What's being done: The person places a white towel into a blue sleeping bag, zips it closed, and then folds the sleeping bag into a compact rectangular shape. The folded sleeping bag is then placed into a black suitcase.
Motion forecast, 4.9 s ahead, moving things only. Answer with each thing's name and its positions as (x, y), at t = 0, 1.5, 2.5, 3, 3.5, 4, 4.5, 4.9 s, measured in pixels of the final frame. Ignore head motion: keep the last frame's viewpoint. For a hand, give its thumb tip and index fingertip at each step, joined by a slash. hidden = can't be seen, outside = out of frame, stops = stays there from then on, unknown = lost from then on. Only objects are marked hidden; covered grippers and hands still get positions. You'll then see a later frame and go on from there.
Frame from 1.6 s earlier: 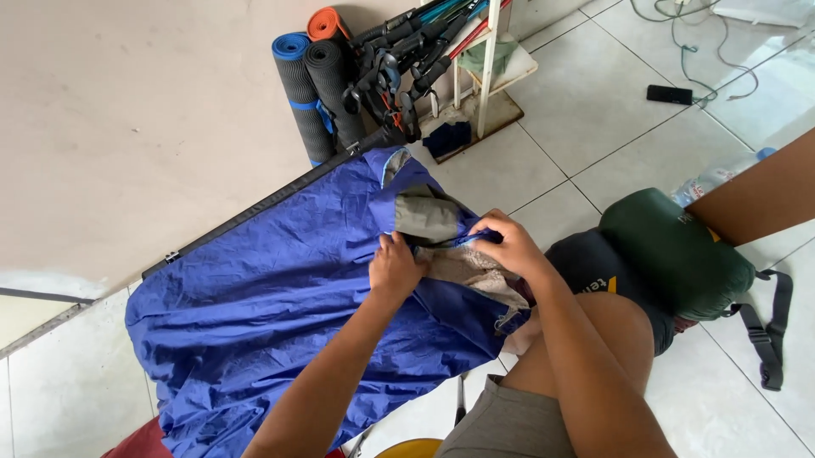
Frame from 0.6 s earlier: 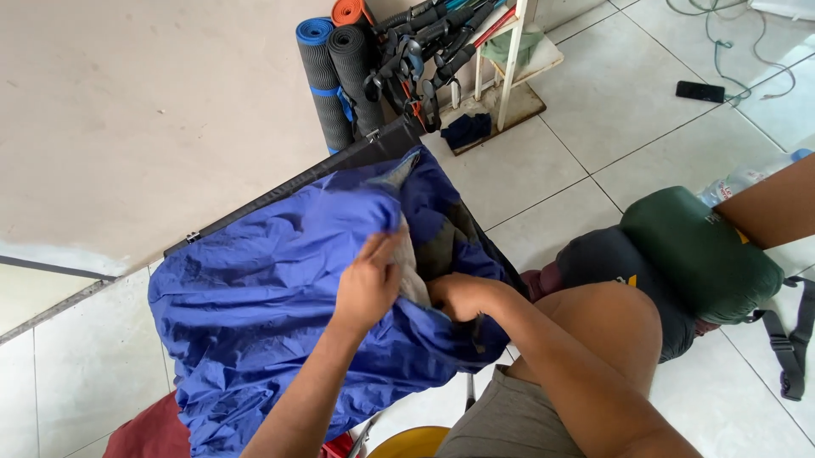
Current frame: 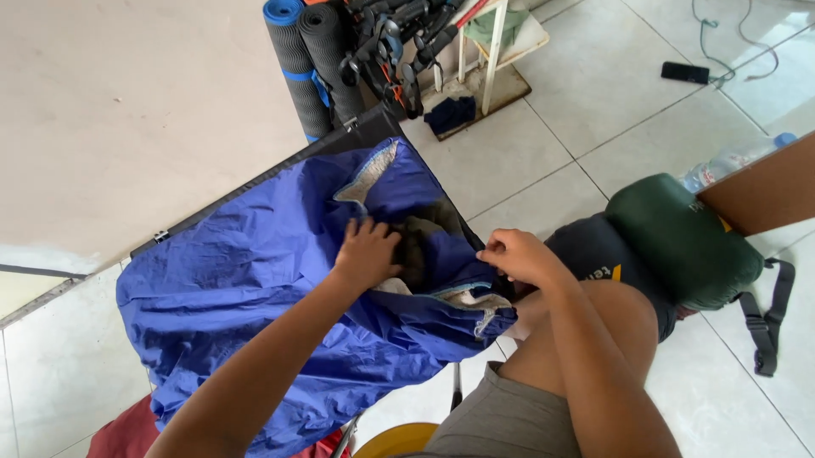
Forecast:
blue sleeping bag with pink zipper: (312, 286) (304, 293) (309, 295) (308, 301) (310, 305) (306, 302) (304, 299) (302, 297)
left hand: (395, 269)/(394, 239) (415, 353)/(432, 330) (348, 347)/(324, 323) (416, 275)/(401, 275) (358, 246)/(343, 220) (367, 282)/(358, 261) (352, 263)/(336, 242) (410, 284)/(396, 241)
right hand: (472, 261)/(484, 257) (490, 279)/(487, 253) (538, 252)/(533, 240) (517, 259)/(522, 247) (519, 249)/(520, 238) (496, 293)/(508, 255) (483, 264)/(498, 237) (416, 285)/(408, 253)

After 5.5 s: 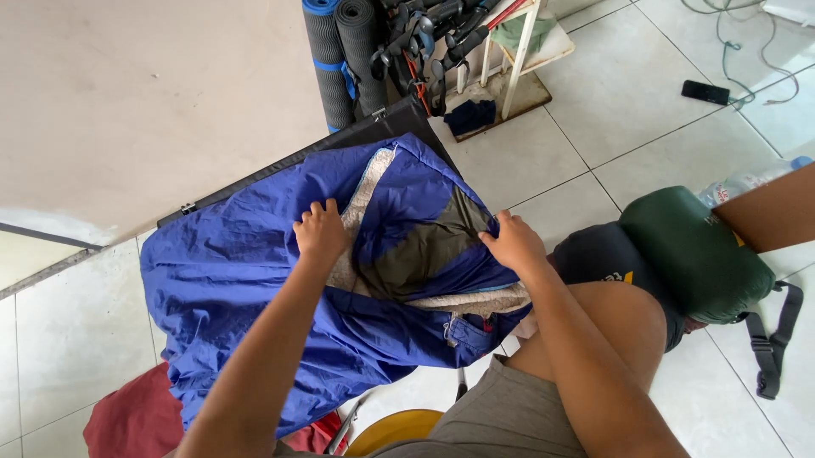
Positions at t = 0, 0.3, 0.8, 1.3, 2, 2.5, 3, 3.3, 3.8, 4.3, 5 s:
blue sleeping bag with pink zipper: (325, 280) (333, 281) (342, 272) (345, 237) (341, 234) (341, 231) (333, 246) (339, 244) (357, 247) (356, 232) (362, 217)
left hand: (347, 232)/(334, 210) (352, 149)/(343, 149) (404, 154)/(373, 134) (385, 72)/(377, 35) (456, 298)/(470, 265) (517, 222)/(508, 218) (430, 226)/(433, 225) (489, 184)/(493, 183) (400, 136)/(390, 108) (416, 103)/(393, 97) (430, 116)/(426, 95)
right hand: (482, 235)/(500, 218) (493, 230)/(502, 228) (490, 230)/(505, 213) (496, 214)/(509, 223) (504, 237)/(512, 217) (512, 240)/(498, 232) (499, 285)/(501, 274) (524, 294)/(541, 287) (498, 252)/(518, 244) (499, 254)/(510, 247) (505, 239)/(514, 240)

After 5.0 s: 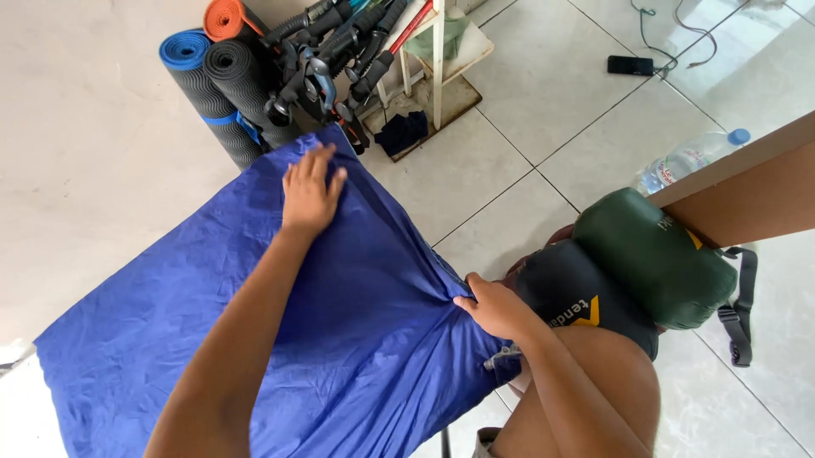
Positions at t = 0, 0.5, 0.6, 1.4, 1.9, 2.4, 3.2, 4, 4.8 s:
blue sleeping bag with pink zipper: (287, 318) (259, 373) (265, 366) (247, 409) (237, 397) (144, 454) (278, 393) (208, 448) outside
left hand: (344, 172)/(334, 147) outside/(259, 433) outside outside outside outside outside outside outside
right hand: (460, 302)/(471, 295) (456, 279)/(478, 281) (453, 272)/(478, 275) (430, 435)/(404, 394) (475, 367)/(456, 357) (482, 275)/(446, 252) (480, 354)/(473, 334) outside outside

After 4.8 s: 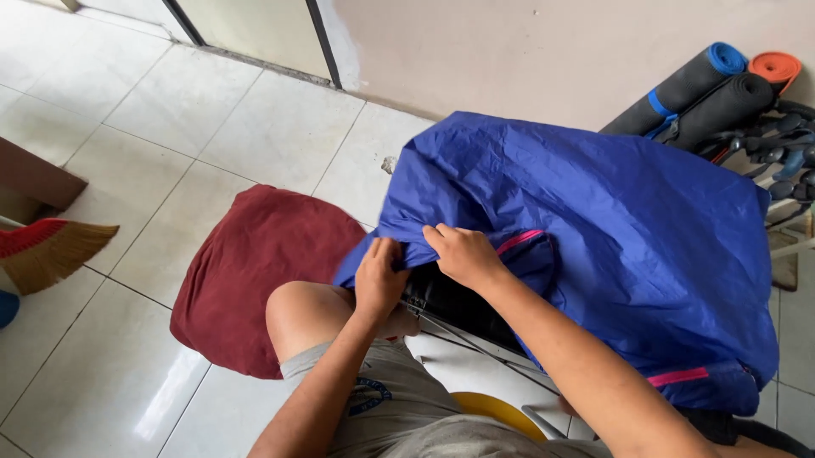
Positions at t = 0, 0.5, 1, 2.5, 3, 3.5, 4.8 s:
blue sleeping bag with pink zipper: (579, 242) (585, 247) (579, 247) (549, 239) (605, 228) (621, 257) (600, 261)
left hand: (410, 268)/(396, 257) (332, 215)/(336, 219) (368, 203)/(372, 193) (366, 139)/(359, 134) (516, 301)/(553, 307) (457, 248)/(449, 201) (399, 201)/(394, 186)
right hand: (447, 253)/(424, 228) (446, 267)/(424, 240) (517, 321)/(516, 292) (568, 303)/(571, 278) (750, 325)/(728, 328) (733, 366)/(727, 364) (737, 420)/(752, 417)

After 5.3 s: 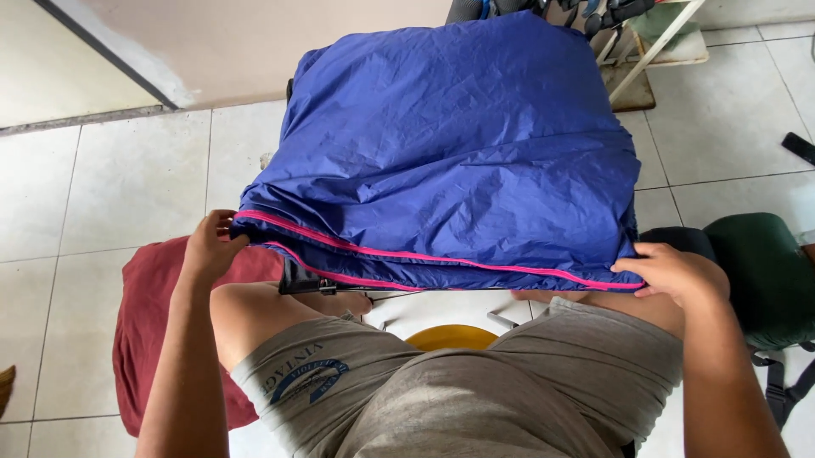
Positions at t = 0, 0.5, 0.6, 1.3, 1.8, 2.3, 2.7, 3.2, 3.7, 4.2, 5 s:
blue sleeping bag with pink zipper: (452, 165) (456, 145) (454, 148) (442, 41) (442, 125) (434, 145) (432, 151) (417, 156) (441, 154) (441, 148) (432, 151)
left hand: (244, 240)/(234, 217) (192, 238)/(193, 218) (199, 238)/(203, 221) (82, 61)/(86, 43) (251, 267)/(255, 241) (256, 247)/(251, 239) (273, 269)/(272, 265) (271, 276)/(268, 274) (282, 265)/(281, 263) (257, 251)/(252, 237) (247, 245)/(253, 259)
right hand: (608, 263)/(619, 254) (668, 226)/(669, 214) (661, 230)/(664, 214) outside (632, 185)/(618, 165) (590, 198)/(623, 183) (584, 185)/(599, 185) (579, 185)/(586, 182) (596, 188)/(611, 190) (611, 175)/(632, 174) (622, 211)/(623, 194)

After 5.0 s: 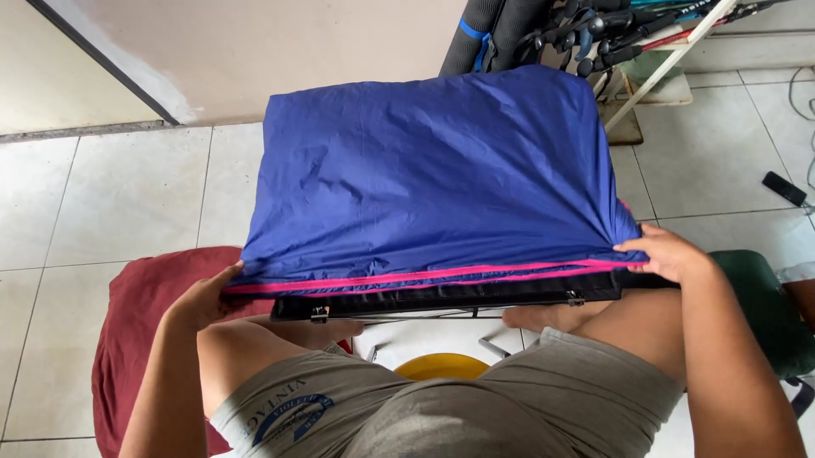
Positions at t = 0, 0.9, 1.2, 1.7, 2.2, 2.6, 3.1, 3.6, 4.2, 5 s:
blue sleeping bag with pink zipper: (433, 184) (435, 190) (435, 180) (431, 190) (431, 202) (433, 222) (442, 230) (433, 225) (435, 200) (443, 214)
left hand: (246, 269)/(250, 282) (378, 230)/(374, 205) (287, 239)/(256, 240) (272, 255)/(246, 271) (236, 278)/(209, 287) (242, 318)/(217, 321) (384, 216)/(377, 184) (258, 199)/(250, 196) (307, 130)/(289, 120) (290, 167)/(268, 170)
right hand: (614, 250)/(615, 232) (493, 212)/(492, 186) (581, 212)/(612, 207) (605, 218)/(618, 238) (646, 243)/(674, 253) (634, 279)/(655, 282) (433, 217)/(431, 192) (584, 161)/(605, 163) (531, 109)/(540, 94) (575, 145)/(583, 145)

